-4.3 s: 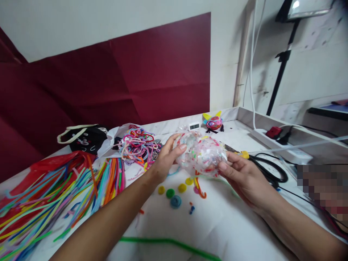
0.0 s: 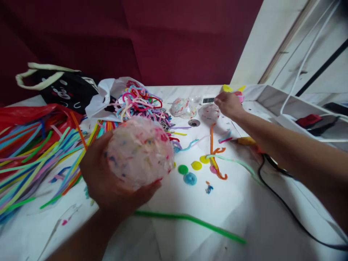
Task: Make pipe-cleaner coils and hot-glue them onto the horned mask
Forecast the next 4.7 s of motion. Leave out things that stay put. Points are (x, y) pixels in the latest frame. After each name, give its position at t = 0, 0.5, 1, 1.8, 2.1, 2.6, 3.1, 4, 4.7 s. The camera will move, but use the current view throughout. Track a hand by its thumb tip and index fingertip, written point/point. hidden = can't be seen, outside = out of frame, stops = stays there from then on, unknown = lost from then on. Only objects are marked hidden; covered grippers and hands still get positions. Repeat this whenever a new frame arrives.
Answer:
large clear plastic dome with colorful specks: (140, 154) (139, 152) (134, 159) (187, 183) (198, 192) (212, 201) (233, 208) (215, 172) (232, 198)
left hand: (159, 175)/(106, 131) (170, 185)/(112, 142) (163, 172)/(116, 135) (185, 201)/(177, 157) (187, 211)/(191, 169) (187, 215)/(197, 173) (215, 233)/(213, 172) (207, 191)/(200, 153) (216, 205)/(203, 159)
right hand: (212, 98)/(212, 99) (187, 259)/(168, 211) (174, 159)/(175, 153) (205, 163)/(206, 165) (202, 161)/(203, 164) outside (338, 211)/(322, 195) (238, 220)/(222, 195) (247, 207)/(239, 182)

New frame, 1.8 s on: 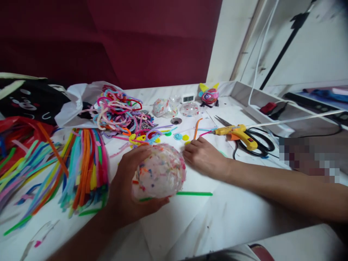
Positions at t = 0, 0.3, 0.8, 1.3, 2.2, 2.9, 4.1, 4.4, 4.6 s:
large clear plastic dome with colorful specks: (159, 172) (170, 180) (177, 184) (195, 187) (182, 162) (189, 173) stops
left hand: (167, 193)/(152, 151) (170, 202)/(167, 160) (172, 206)/(174, 164) (193, 215)/(187, 161) (188, 180)/(179, 147) (197, 192)/(184, 153) (177, 178)/(181, 160) (172, 173)/(174, 171) (172, 171)/(171, 171)
right hand: (187, 157)/(189, 158) (184, 155)/(186, 158) (301, 149)/(293, 146) (284, 175)/(274, 165) (215, 200)/(202, 181) (222, 187)/(216, 167) (201, 164)/(202, 165) (203, 168)/(199, 163) (204, 170)/(196, 161)

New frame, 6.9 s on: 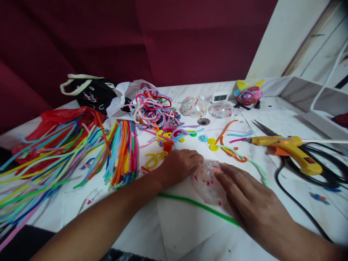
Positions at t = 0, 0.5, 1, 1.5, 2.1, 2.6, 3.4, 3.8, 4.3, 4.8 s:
large clear plastic dome with colorful specks: (210, 182) (212, 182) (212, 181) (213, 182) (218, 180) (216, 179) (215, 178) (214, 180) stops
left hand: (201, 164)/(200, 164) (193, 165)/(197, 165) (194, 182)/(191, 182) (193, 184)/(191, 185) (198, 189)/(193, 190) (206, 192)/(204, 157) (207, 191)/(201, 162) (203, 190)/(198, 162) (205, 193)/(202, 162) (206, 193)/(203, 163)
right hand: (235, 192)/(217, 176) (222, 193)/(218, 171) (217, 198)/(218, 168) (215, 204)/(219, 163) (244, 200)/(221, 154) (226, 201)/(223, 152) (238, 182)/(223, 168) (233, 170)/(219, 167) (230, 167)/(227, 169) (242, 165)/(239, 170)

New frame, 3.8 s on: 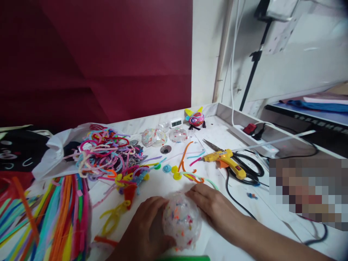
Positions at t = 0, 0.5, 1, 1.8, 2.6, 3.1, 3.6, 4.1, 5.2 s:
left hand: (174, 239)/(166, 203) (176, 243)/(169, 203) (177, 243)/(170, 203) (178, 240)/(171, 203) (178, 241)/(171, 204) (179, 242)/(173, 205) (180, 243)/(173, 205) (179, 243)/(173, 206) (177, 241)/(183, 214)
right hand: (195, 202)/(184, 203) (193, 198)/(191, 200) (199, 195)/(199, 200) (197, 196)/(195, 199) (203, 210)/(208, 217) (206, 210)/(211, 217) (207, 211)/(201, 209) (207, 210)/(207, 216) (205, 209)/(202, 212)

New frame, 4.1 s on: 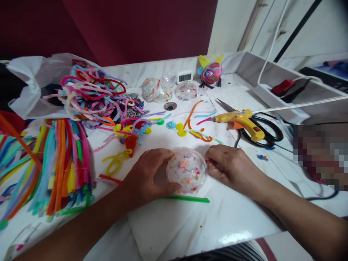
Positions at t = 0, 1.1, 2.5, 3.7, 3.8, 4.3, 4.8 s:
left hand: (178, 187)/(175, 157) (177, 185)/(186, 163) stops

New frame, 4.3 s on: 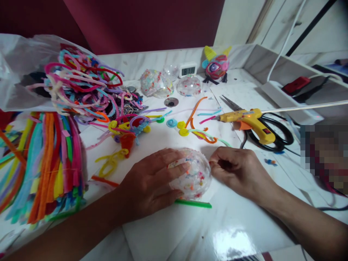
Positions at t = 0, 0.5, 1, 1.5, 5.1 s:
large clear plastic dome with colorful specks: (190, 174) (190, 174) (190, 175) (189, 174) (186, 184)
right hand: (217, 166)/(215, 173) (216, 165)/(214, 172) (215, 167)/(208, 165) (216, 163)/(211, 168) (189, 185)/(176, 180)

